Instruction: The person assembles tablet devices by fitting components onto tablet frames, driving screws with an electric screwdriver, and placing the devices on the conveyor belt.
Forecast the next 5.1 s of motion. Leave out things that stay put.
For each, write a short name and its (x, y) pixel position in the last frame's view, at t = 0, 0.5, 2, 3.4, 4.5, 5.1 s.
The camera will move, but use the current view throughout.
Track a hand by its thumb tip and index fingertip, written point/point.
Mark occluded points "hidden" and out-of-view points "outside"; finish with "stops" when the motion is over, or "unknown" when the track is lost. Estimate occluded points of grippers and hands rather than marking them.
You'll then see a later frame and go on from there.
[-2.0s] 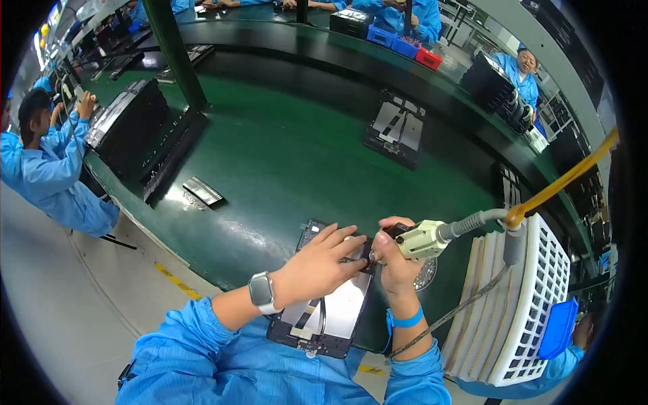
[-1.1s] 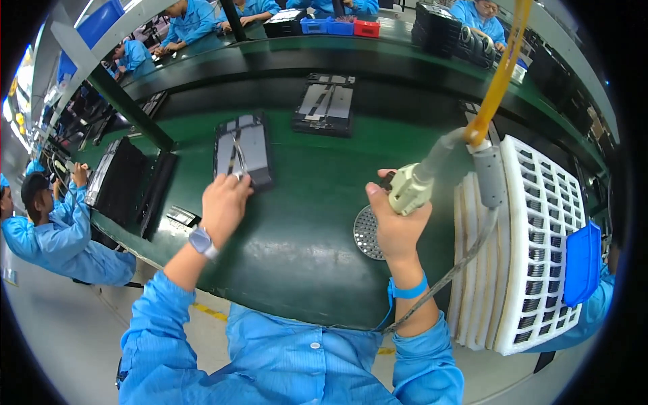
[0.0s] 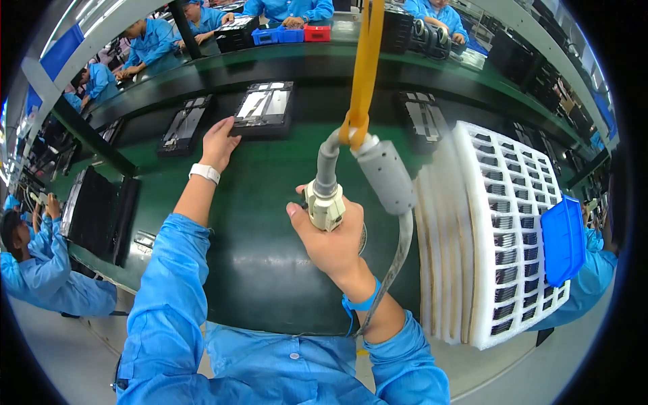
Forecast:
pale green electric screwdriver: (325, 206) (369, 170) (370, 189) (363, 191) (330, 182) (316, 193)
black and silver tablet frame: (263, 108) (247, 192) (253, 221) (253, 221) (258, 290) (258, 291)
small black plastic strip: hidden hidden (166, 235) (272, 164) hidden hidden
left hand: (231, 119)/(232, 117) (211, 218)/(211, 202) (165, 234)/(166, 228) (277, 169)/(276, 162) (286, 225)/(284, 223) (289, 225)/(287, 223)
right hand: (291, 209)/(298, 194) (326, 178)/(336, 158) (334, 191)/(339, 184) (326, 195)/(334, 181) (291, 181)/(299, 160) (293, 196)/(295, 181)

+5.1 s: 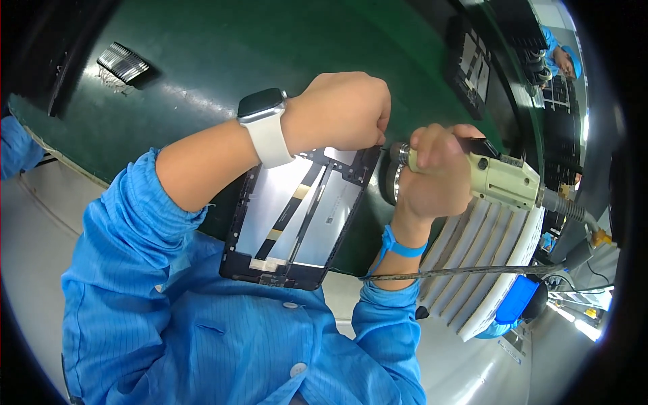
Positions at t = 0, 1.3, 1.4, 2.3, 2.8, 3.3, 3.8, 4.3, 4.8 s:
pale green electric screwdriver: (486, 176) (496, 180) (497, 180) (476, 198) (476, 190) (471, 185) (500, 198) (476, 187) (501, 190)
left hand: (375, 134)/(369, 129) (374, 140)/(372, 122) (374, 140)/(372, 122) (378, 139)/(380, 127) (377, 141)/(378, 129) (372, 139)/(382, 125) (344, 174)/(365, 153) (330, 185)/(351, 162) (344, 173)/(362, 140)
right hand: (451, 143)/(458, 125) (476, 149)/(480, 139) (476, 149)/(479, 139) (436, 169)/(448, 136) (434, 160)/(444, 141) (410, 153)/(421, 136) (473, 170)/(481, 159) (438, 185)/(454, 145) (529, 235)/(485, 129)

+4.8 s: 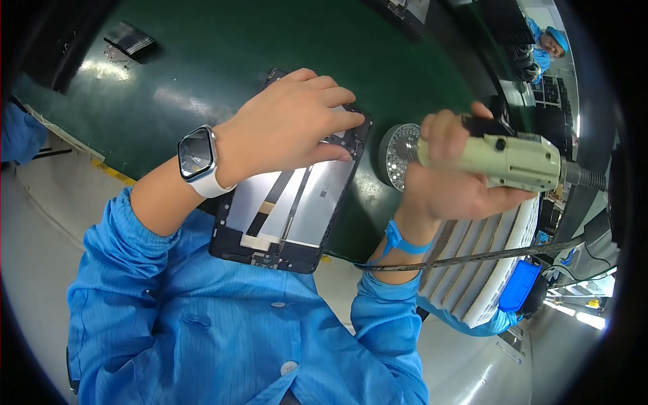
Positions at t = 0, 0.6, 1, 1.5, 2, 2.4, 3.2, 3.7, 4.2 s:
pale green electric screwdriver: (496, 158) (466, 150) (465, 152) (463, 155) (462, 150) (421, 133) (437, 124) (472, 173) (469, 169)
black and silver tablet frame: (289, 182) (276, 164) (276, 162) (274, 160) (303, 131) (378, 210) (302, 186) outside outside
left hand: (340, 152)/(357, 119) (340, 157)/(357, 122) (339, 158)/(356, 122) (337, 162)/(354, 126) (336, 161)/(362, 118) (327, 163)/(351, 132) (231, 247)/(215, 181) outside unknown
right hand: (529, 205)/(474, 98) (506, 196)/(435, 87) (507, 200)/(435, 96) (502, 204)/(428, 107) (500, 209)/(415, 92) (465, 172)/(372, 93) (476, 166)/(415, 88) (492, 207)/(462, 139) (486, 206)/(449, 135)

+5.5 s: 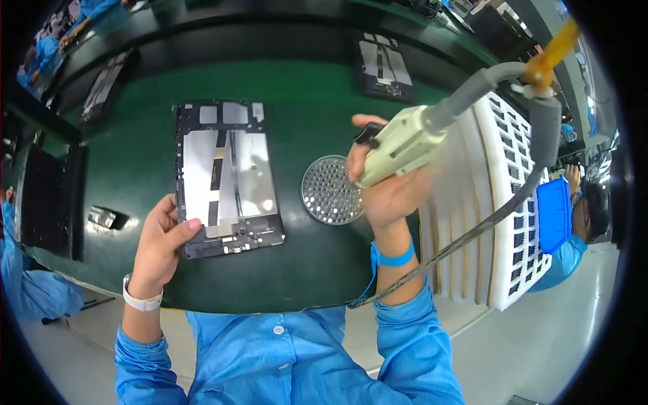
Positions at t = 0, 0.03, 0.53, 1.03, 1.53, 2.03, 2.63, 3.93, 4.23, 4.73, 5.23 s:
pale green electric screwdriver: (402, 145) (401, 145) (398, 139) (403, 158) (402, 150) (407, 146) (412, 142) (426, 142) (413, 152) (405, 148) (406, 148)
black and silver tablet frame: (228, 177) (229, 181) (240, 190) stops
small black plastic strip: hidden hidden hidden hidden hidden hidden hidden hidden hidden (172, 133) (273, 107)
left hand: (192, 214)/(194, 194) (196, 219)/(196, 197) (238, 268)/(211, 231) (240, 265)/(215, 235) (245, 263)/(212, 233) (243, 264)/(211, 234) (244, 262)/(212, 232) (226, 256)/(203, 225) (122, 223)/(117, 208) (183, 142)/(181, 127) (285, 114)/(280, 103)
right hand: (447, 170)/(358, 121) (448, 167)/(359, 120) (355, 141)/(374, 118) (354, 152)/(363, 137) (353, 144)/(361, 130) (356, 142)/(362, 128) (364, 137)/(365, 127) (381, 138)/(380, 120) (367, 146)/(368, 130) (349, 144)/(360, 131) (345, 148)/(361, 130)

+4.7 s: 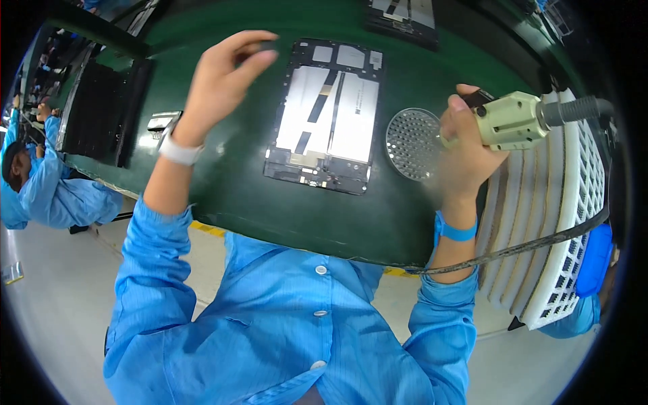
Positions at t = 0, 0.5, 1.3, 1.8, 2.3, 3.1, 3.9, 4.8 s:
pale green electric screwdriver: (503, 123) (503, 123) (507, 125) (507, 128) (492, 93) (448, 91) (464, 102) (457, 97)
black and silver tablet frame: (326, 114) (326, 114) (325, 129) (327, 131) (317, 202) stops
small black plastic strip: (258, 47) (370, 46) hidden hidden hidden hidden hidden hidden
left hand: (269, 57)/(269, 43) (382, 56)/(377, 44) (386, 55)/(385, 48) (381, 59)/(378, 55) (362, 119)/(363, 117) (367, 118)/(367, 115) (377, 136)/(375, 129) (373, 138)/(373, 129)
right hand: (451, 99)/(463, 91) (447, 101)/(464, 90) (460, 97)/(468, 88) (458, 102)/(468, 90) (445, 64)/(437, 51) (402, 74)/(399, 63) (430, 80)/(420, 56) (415, 81)/(407, 63)

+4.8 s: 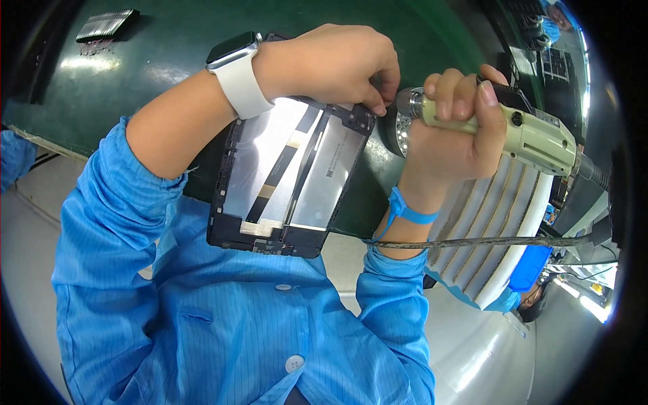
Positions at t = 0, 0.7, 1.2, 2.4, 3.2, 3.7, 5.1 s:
pale green electric screwdriver: (518, 132) (504, 112) (521, 137) (523, 144) (517, 139) (526, 152) (463, 190)
black and silver tablet frame: (290, 167) (290, 163) (289, 165) (290, 168) (285, 167) (291, 161) (409, 264)
left hand: (374, 102)/(376, 92) (376, 80)/(376, 76) (383, 99)/(385, 89) (377, 107)/(382, 93) (372, 109)/(367, 98) (374, 107)/(374, 94) (546, 261)/(549, 259)
right hand: (490, 92)/(480, 65) (472, 71)/(466, 60) (504, 99)/(495, 65) (495, 106)/(487, 65) (491, 106)/(485, 64) (486, 114)/(493, 86) (426, 269)/(393, 250)

